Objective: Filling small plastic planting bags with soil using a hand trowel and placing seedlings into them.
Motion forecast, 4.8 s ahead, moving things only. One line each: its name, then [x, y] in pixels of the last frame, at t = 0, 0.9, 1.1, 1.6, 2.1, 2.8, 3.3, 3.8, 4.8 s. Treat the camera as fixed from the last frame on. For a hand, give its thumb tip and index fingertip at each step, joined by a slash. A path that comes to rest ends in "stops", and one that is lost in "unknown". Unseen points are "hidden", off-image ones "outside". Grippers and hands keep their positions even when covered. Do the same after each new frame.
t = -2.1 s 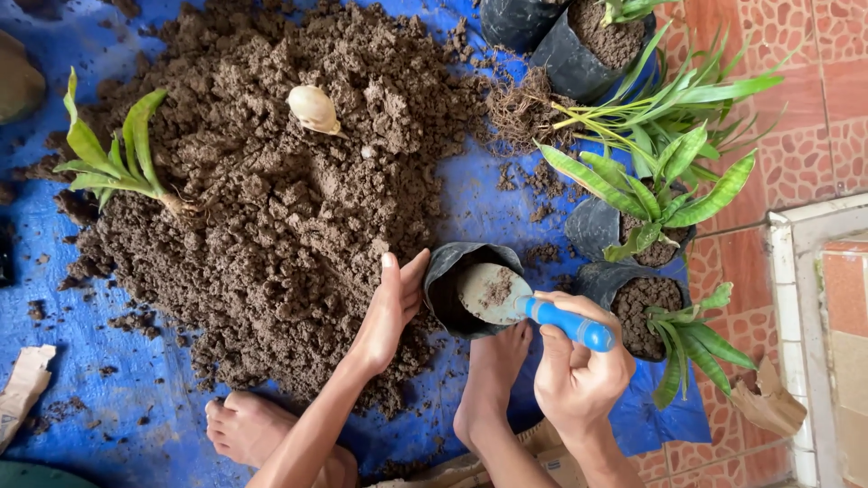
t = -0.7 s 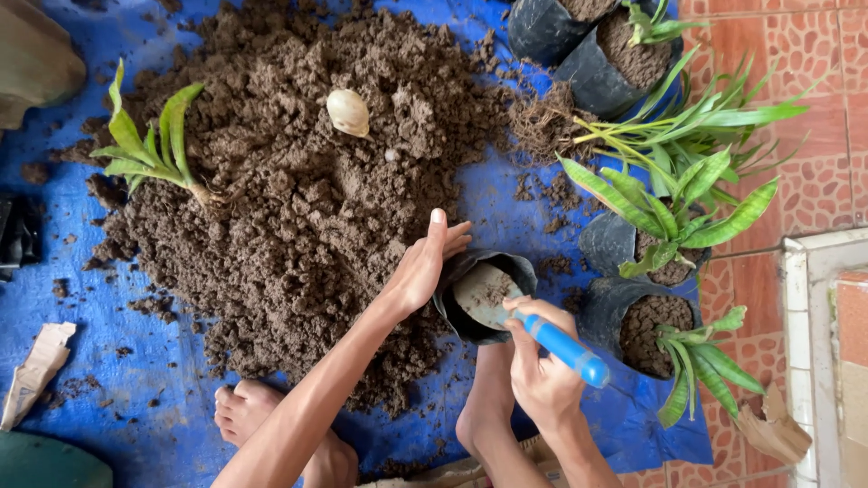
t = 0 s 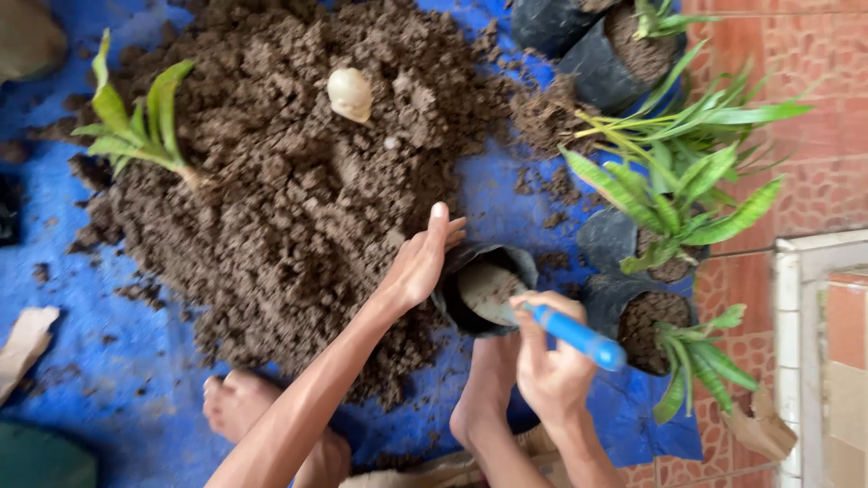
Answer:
hand trowel with blue handle: [534, 312] [523, 299] [502, 300] [522, 296] [508, 283] [539, 298] [543, 285] [536, 266] [531, 267]
left hand: [438, 207]/[460, 222] [417, 213]/[454, 224] [416, 216]/[453, 225] [410, 218]/[449, 231] [413, 221]/[452, 237] [416, 229]/[448, 247] [425, 233]/[446, 246] [425, 240]/[444, 243] [426, 240]/[446, 245]
right hand: [514, 310]/[525, 297] [505, 291]/[506, 288] [485, 300]/[490, 297] [498, 291]/[501, 288] [492, 282]/[494, 282] [515, 293]/[523, 294] [523, 282]/[531, 290] [518, 245]/[520, 244] [516, 251]/[525, 257]

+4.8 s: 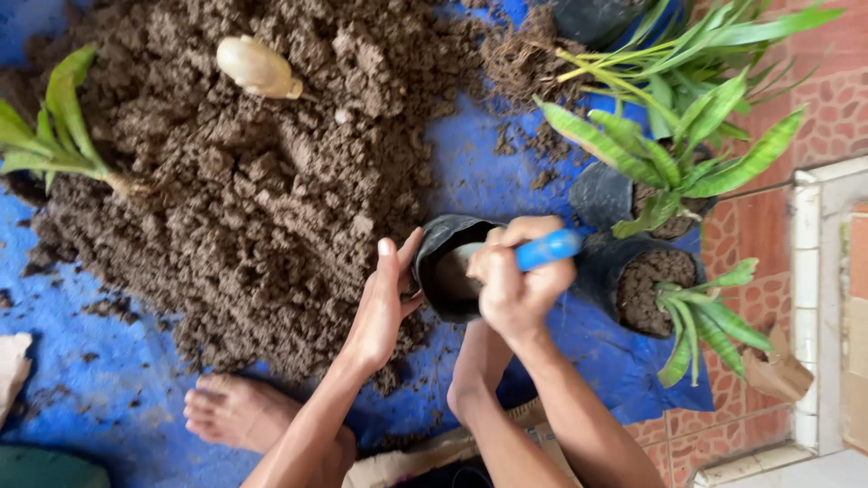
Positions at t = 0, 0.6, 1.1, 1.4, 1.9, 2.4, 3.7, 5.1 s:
hand trowel with blue handle: [515, 256] [508, 258] [527, 257] [544, 260] [553, 254] [524, 255] [521, 252] [529, 268]
left hand: [387, 235]/[420, 229] [379, 234]/[419, 226] [382, 236]/[419, 227] [380, 239]/[420, 229] [379, 245]/[418, 234] [374, 242]/[416, 231] [365, 249]/[398, 239] [367, 248]/[398, 238]
right hand: [496, 237]/[507, 246] [487, 236]/[494, 247] [516, 229]/[526, 240] [528, 238]/[539, 245] [538, 228]/[548, 241] [519, 224]/[526, 232] [499, 227]/[504, 232] [515, 219]/[512, 232]

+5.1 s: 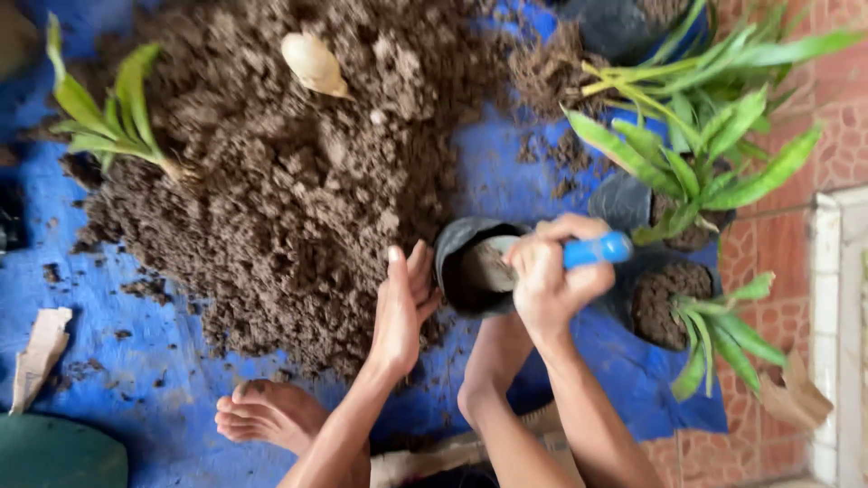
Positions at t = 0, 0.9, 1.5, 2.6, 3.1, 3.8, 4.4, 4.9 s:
hand trowel with blue handle: [551, 256] [545, 255] [520, 247] [556, 226] [555, 235] [555, 238] [544, 243] [554, 238]
left hand: [398, 229]/[424, 225] [402, 230]/[428, 226] [418, 237]/[433, 224] [411, 235]/[434, 223] stops
right hand: [540, 209]/[537, 221] [534, 224]/[531, 228] [503, 226]/[505, 239] [547, 189]/[547, 199] [566, 200]/[573, 202] [573, 208]/[581, 206] [548, 214]/[551, 212] [557, 205]/[559, 198]

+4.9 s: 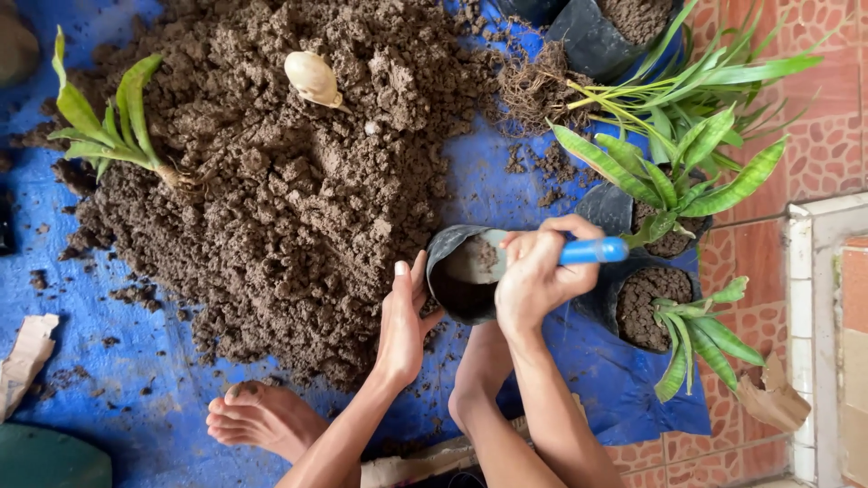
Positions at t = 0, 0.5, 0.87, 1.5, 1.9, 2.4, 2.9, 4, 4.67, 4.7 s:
hand trowel with blue handle: [540, 253] [556, 263] [666, 310] [611, 317] [535, 281] [391, 240] [358, 251] [362, 228] [347, 269] [351, 277]
left hand: [407, 251]/[427, 243] [399, 252]/[423, 242] [353, 247]/[392, 231] [183, 318]/[196, 311] [181, 342]/[193, 331] [173, 341]/[201, 333] [206, 332]/[216, 307] [163, 336]/[196, 326] [129, 354]/[160, 343] [127, 354]/[159, 342]
right hand: [541, 223]/[543, 216] [582, 222]/[585, 219] [719, 278]/[737, 282] [674, 280]/[689, 279] [631, 243]/[609, 228] [433, 180]/[422, 229] [403, 218]/[402, 254] [422, 196]/[437, 239] [391, 253]/[396, 284] [385, 259]/[381, 276]

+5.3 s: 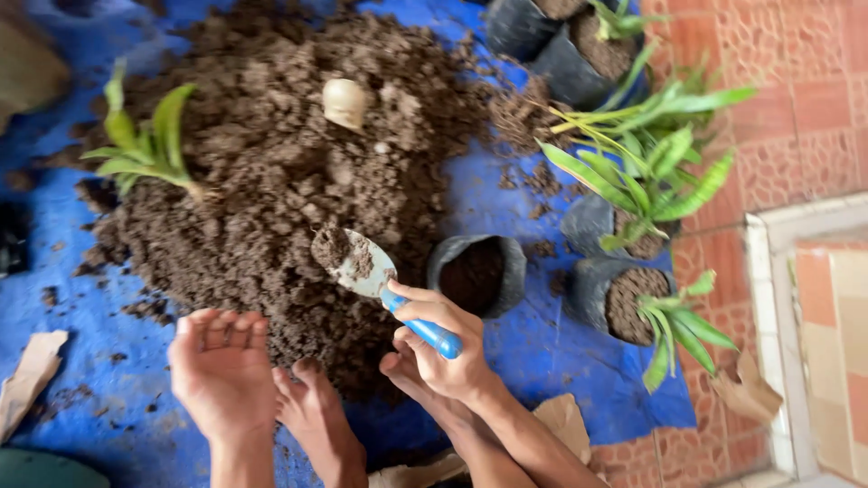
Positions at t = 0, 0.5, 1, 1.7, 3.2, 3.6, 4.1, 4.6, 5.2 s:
hand trowel with blue handle: [388, 294] [565, 360] [557, 320] [599, 367] [546, 305] [554, 332] [551, 321] [543, 326] [541, 320]
left hand: [193, 325]/[212, 319] [377, 248]/[396, 229] [493, 198]/[513, 228] [485, 217]/[499, 238] [476, 220]/[494, 220] [493, 201]/[518, 226] [487, 206]/[515, 238] [487, 208]/[510, 244] [480, 211]/[505, 246]
right hand: [400, 329]/[400, 316] [447, 364]/[414, 344] [584, 334]/[605, 340] [449, 340]/[450, 319] [527, 317]/[545, 291] [541, 335]/[562, 317] [540, 319]/[556, 309] [529, 321]/[544, 314] [538, 320]/[548, 313]

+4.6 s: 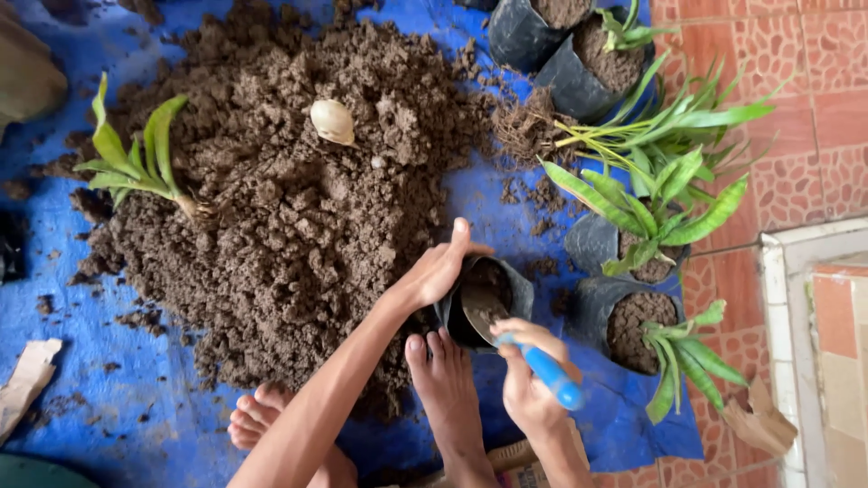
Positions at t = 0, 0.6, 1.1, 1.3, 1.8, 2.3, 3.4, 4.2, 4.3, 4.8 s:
hand trowel with blue handle: [515, 343] [514, 336] [504, 337] [514, 334] [495, 341] [495, 336] [513, 324] [539, 305] [556, 312] [503, 363]
right hand: [502, 337]/[517, 331] [511, 336]/[521, 330] [495, 336]/[499, 330] [502, 337]/[519, 332] [480, 338]/[492, 333] [482, 330]/[495, 326] [505, 326]/[522, 322] [543, 315]/[551, 305] [547, 314]/[550, 306] [492, 357]/[506, 354]

